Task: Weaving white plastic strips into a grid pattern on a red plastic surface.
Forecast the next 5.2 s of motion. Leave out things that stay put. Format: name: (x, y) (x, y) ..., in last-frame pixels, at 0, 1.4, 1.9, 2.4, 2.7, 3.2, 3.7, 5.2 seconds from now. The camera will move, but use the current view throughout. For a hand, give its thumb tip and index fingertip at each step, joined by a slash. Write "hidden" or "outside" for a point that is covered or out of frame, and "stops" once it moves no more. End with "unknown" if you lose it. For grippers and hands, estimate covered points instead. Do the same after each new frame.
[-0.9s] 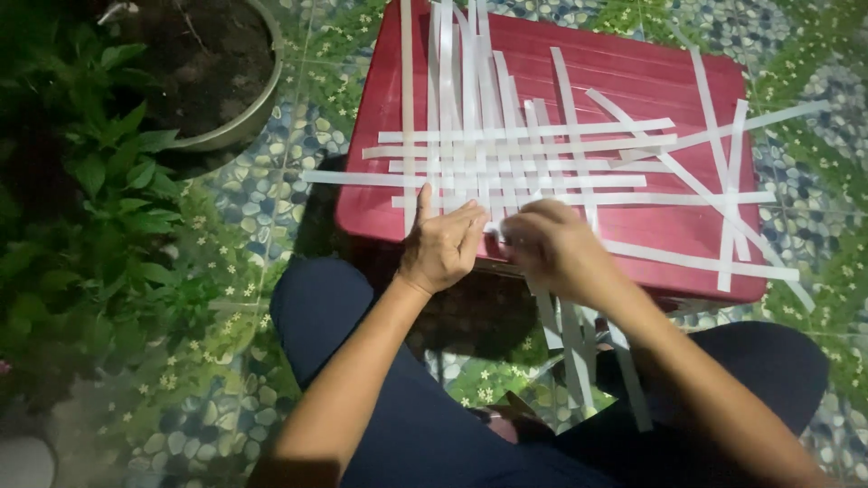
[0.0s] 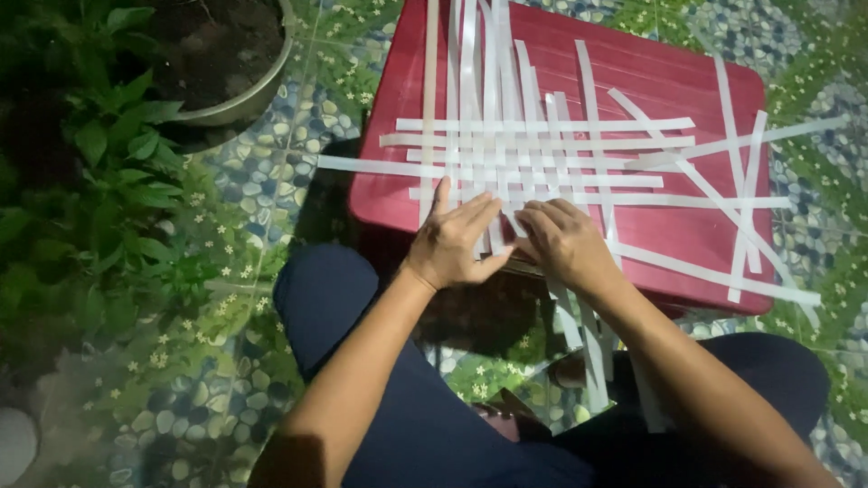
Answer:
long white plastic strip: (665, 262) (647, 274) (652, 273) (652, 273) (652, 273) (648, 266) (633, 265) (612, 260)
beige plastic strip: (430, 103) (434, 114) (409, 118) stops
left hand: (511, 253)/(502, 205) (453, 290)/(497, 213) (483, 262)/(484, 227) (451, 289)/(435, 245) (491, 278)/(485, 225) (484, 263)/(489, 247) (480, 258)/(480, 245) (456, 212)/(458, 198)
right hand: (517, 234)/(521, 219) (524, 249)/(517, 219) (447, 203)/(443, 168) (461, 208)/(448, 172) (529, 239)/(516, 222) (515, 236)/(508, 229) (495, 243)/(485, 223) (486, 233)/(470, 224)

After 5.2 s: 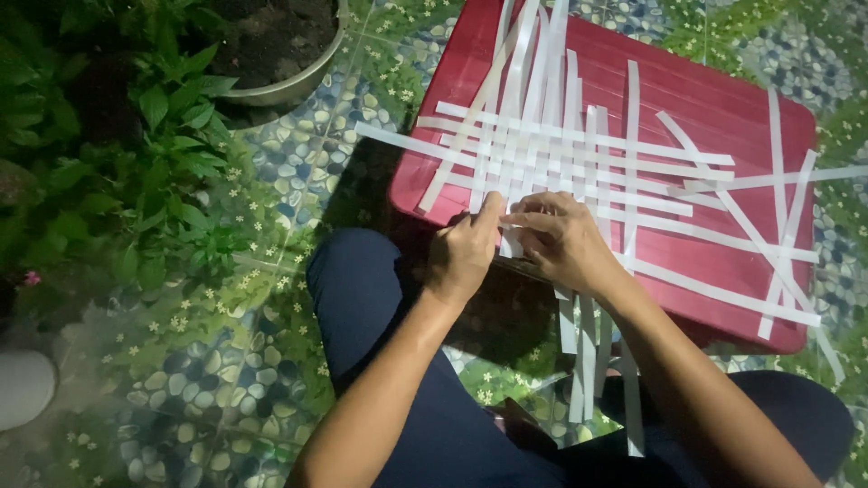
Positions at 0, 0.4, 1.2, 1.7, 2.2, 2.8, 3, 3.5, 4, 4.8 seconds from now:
long white plastic strip: (662, 272) (660, 279) (645, 282) (649, 277) (657, 279) (655, 281) (656, 280) (658, 285) (658, 290) (655, 272)
left hand: (497, 212)/(501, 198) (494, 213)/(501, 198) (493, 215)/(500, 198) (517, 220)/(498, 226) (486, 237)/(492, 225) (465, 227)/(472, 208) (491, 237)/(501, 217) (487, 239)/(491, 223) stops
right hand: (522, 236)/(508, 226) (508, 225)/(505, 216) (504, 221)/(515, 209) (498, 227)/(507, 205) (515, 222)/(508, 210) (514, 247)/(505, 216) (502, 249)/(504, 214) (508, 252)/(502, 222) (512, 251)/(511, 220) (516, 255)/(521, 211)

